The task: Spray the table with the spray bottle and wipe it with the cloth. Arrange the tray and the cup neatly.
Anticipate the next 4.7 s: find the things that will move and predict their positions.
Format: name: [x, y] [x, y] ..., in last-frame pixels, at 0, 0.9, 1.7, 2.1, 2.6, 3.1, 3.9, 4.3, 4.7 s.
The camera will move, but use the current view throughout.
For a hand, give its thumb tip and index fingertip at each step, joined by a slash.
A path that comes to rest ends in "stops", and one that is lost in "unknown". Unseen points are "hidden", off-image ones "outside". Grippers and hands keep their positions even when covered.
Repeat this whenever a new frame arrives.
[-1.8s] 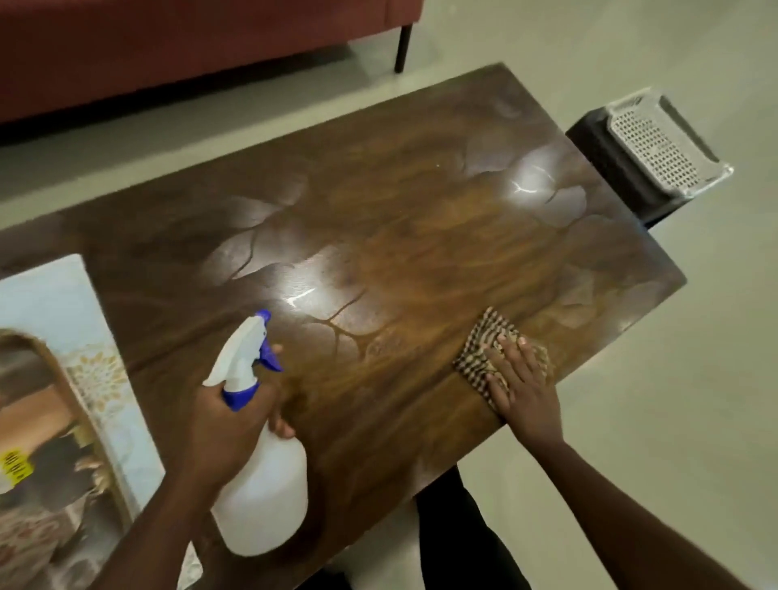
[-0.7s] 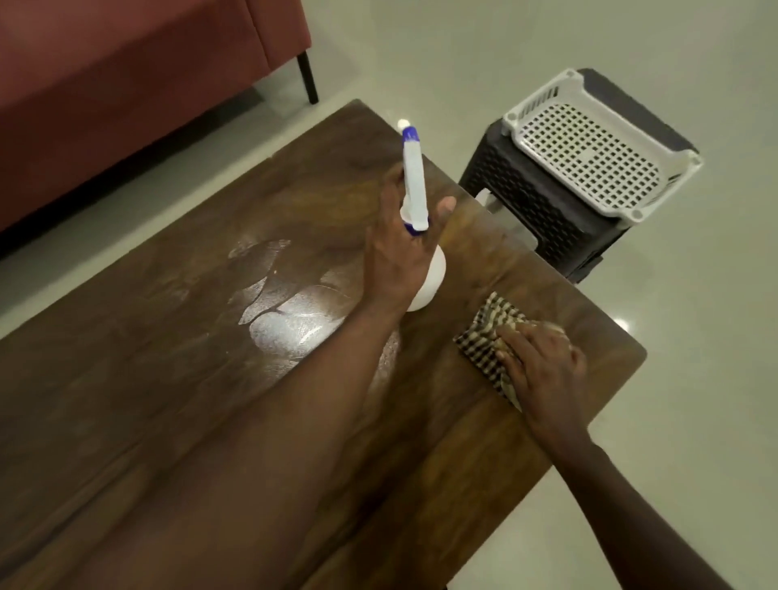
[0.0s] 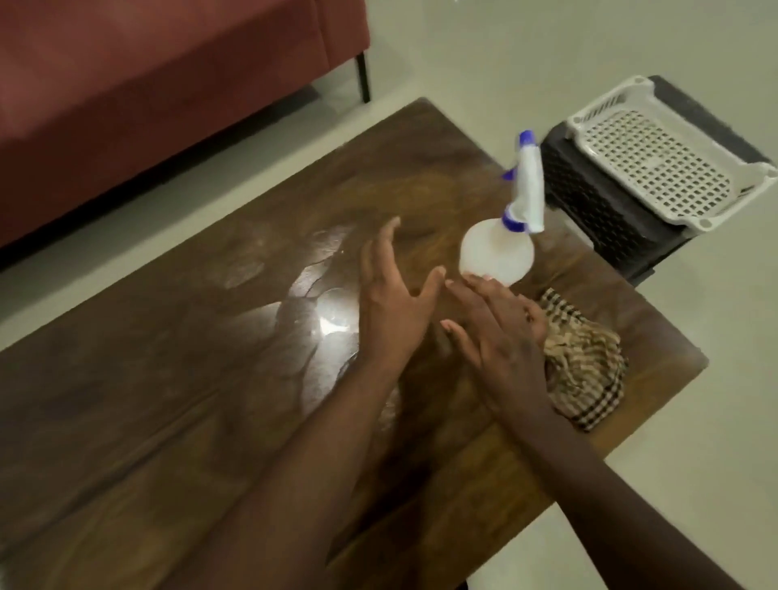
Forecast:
pale blue floral placemat: outside outside outside outside outside [124, 538] [328, 380] [316, 380] [316, 380]
printed tray with yellow price sticker: outside outside outside outside outside [76, 577] [320, 394] stops
cream mug with red flowers: hidden outside outside outside outside outside [253, 311] [243, 314] [243, 314]
cream mug with red flowers: outside outside outside outside outside outside [342, 426] [330, 433] [330, 433]
left hand: [444, 271]/[397, 215] outside outside outside outside [10, 577]/outside [250, 406]/[256, 430] [236, 409]/[207, 403] [271, 335]/[222, 284]
right hand: [451, 320]/[457, 280] outside outside outside outside [134, 462]/[152, 457] [338, 316]/[349, 313] [332, 323]/[345, 296] [406, 366]/[426, 332]

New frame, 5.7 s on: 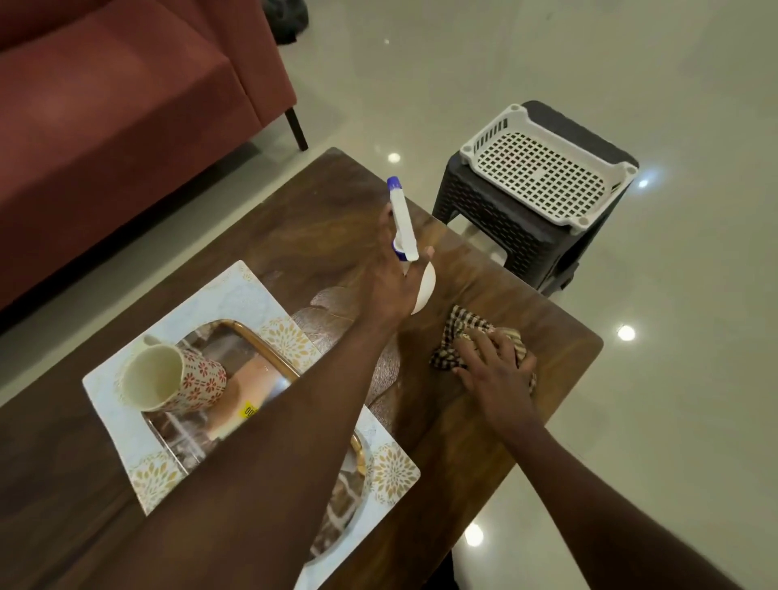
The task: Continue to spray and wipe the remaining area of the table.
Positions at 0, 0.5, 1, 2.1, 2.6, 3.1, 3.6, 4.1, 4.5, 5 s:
white spray bottle with blue trigger: [413, 270] [291, 309] outside outside outside outside outside outside outside outside
checkered cloth: [474, 343] [361, 321] outside outside outside outside outside outside outside outside
left hand: [431, 249]/[390, 227] [278, 278]/[218, 231] outside outside outside outside outside outside outside outside
right hand: [461, 376]/[460, 346] [366, 339]/[367, 301] outside outside outside outside outside outside outside outside

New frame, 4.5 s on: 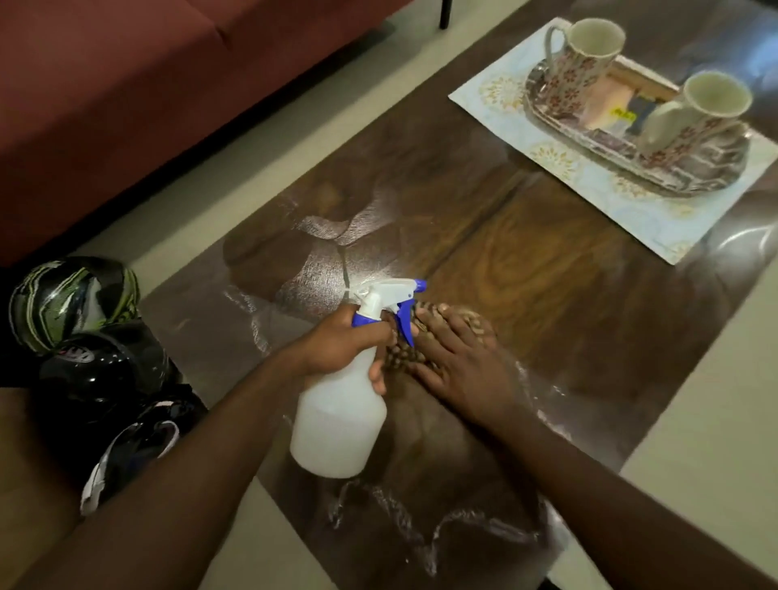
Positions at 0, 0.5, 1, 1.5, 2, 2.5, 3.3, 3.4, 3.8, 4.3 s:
white spray bottle with blue trigger: [345, 399] [425, 480] [471, 523] outside outside outside outside outside [150, 568] [90, 473]
checkered cloth: [438, 332] [544, 369] [560, 399] [485, 504] [452, 488] [351, 497] [293, 462] [337, 388] [290, 337] [215, 314]
left hand: [391, 338]/[405, 342] [467, 396]/[496, 397] [505, 434]/[522, 432] [445, 546]/[474, 575] outside outside/[294, 588] [208, 517]/[243, 497] [209, 505]/[246, 482] [186, 450]/[210, 449] [125, 383]/[150, 384]
right hand: [417, 358]/[417, 324] [516, 386]/[519, 352] [522, 429]/[526, 391] [453, 541]/[441, 495] [437, 514]/[439, 469] [342, 563]/[332, 515] [291, 482]/[284, 443] [323, 416]/[321, 382] [274, 359]/[272, 331] [202, 354]/[202, 328]

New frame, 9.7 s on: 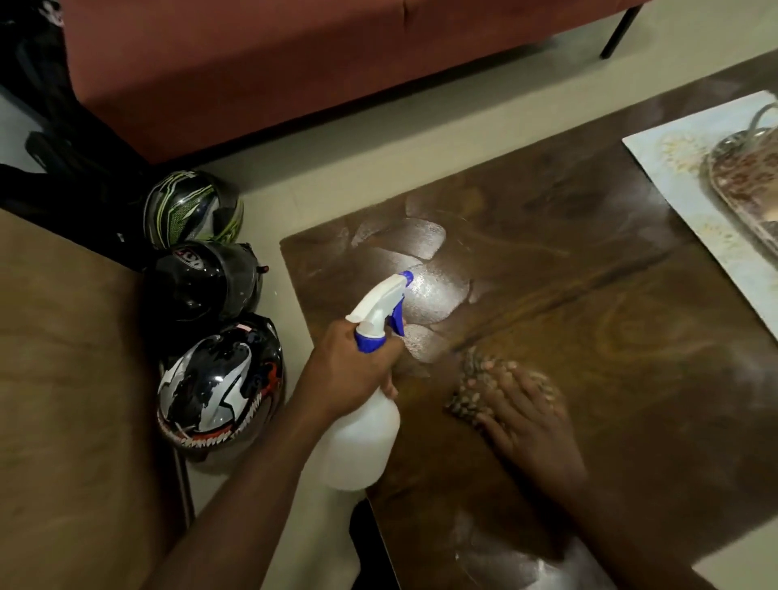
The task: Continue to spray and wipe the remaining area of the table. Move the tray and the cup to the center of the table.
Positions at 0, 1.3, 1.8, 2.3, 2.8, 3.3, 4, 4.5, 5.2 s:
white spray bottle with blue trigger: [362, 416] outside hidden outside outside outside outside stops
checkered cloth: [496, 389] outside outside outside outside outside outside stops
pale blue floral placemat: [723, 195] [723, 195] [723, 195] [723, 195] [723, 195] [723, 195] [723, 195] [723, 195] [777, 239]
printed tray with yellow price sticker: [750, 189] [750, 189] [750, 189] [750, 189] [750, 189] [750, 189] [750, 189] outside [765, 251]

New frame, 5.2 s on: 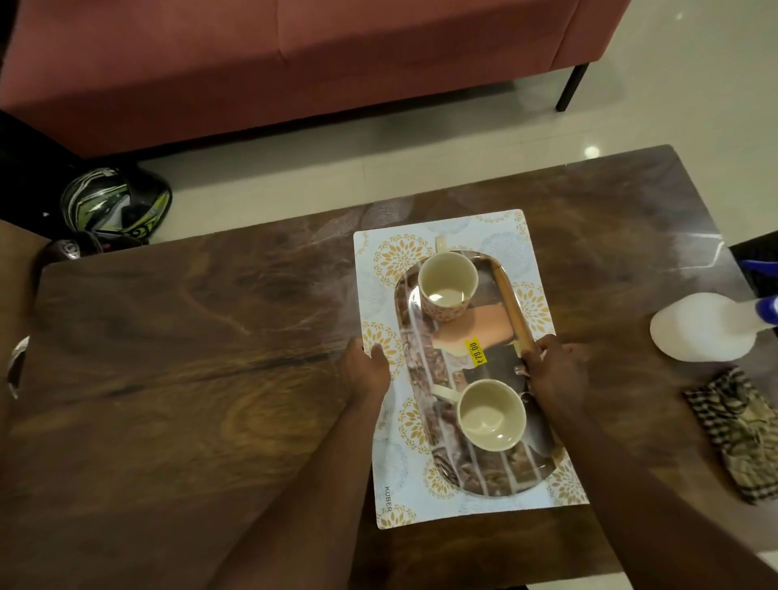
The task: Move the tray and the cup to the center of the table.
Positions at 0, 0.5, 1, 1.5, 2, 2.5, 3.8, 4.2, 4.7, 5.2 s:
pale blue floral placemat: [468, 365] [463, 371] [390, 379] [358, 361] [349, 361] [350, 370] [342, 370] stops
printed tray with yellow price sticker: [477, 371] [469, 377] [378, 388] [346, 373] [339, 375] [339, 384] [325, 381] [325, 381] [325, 381] [339, 372]
cream mug with red flowers: [447, 286] [448, 286] [427, 318] [408, 328] [399, 337] [401, 346] [381, 343] [377, 346] [372, 347] [396, 340]
cream mug with red flowers: [490, 415] [470, 421] [327, 410] [283, 376] [274, 372] [280, 384] [262, 379] [269, 378] [272, 382] [287, 369]
left hand: [376, 343]/[360, 341] [373, 332]/[365, 331] [348, 285]/[346, 281] [345, 270]/[339, 266] [346, 277]/[343, 269] [345, 281]/[341, 271] [310, 394]/[284, 331] [299, 382]/[269, 330] [201, 362]/[200, 365] [237, 382]/[235, 378]
right hand: [525, 350]/[535, 355] [527, 367]/[532, 373] [407, 435]/[409, 441] [349, 437]/[351, 434] [330, 446]/[328, 440] [332, 455]/[334, 448] [354, 373]/[353, 320] [378, 372]/[350, 345] [410, 317]/[412, 297] [448, 347]/[450, 332]

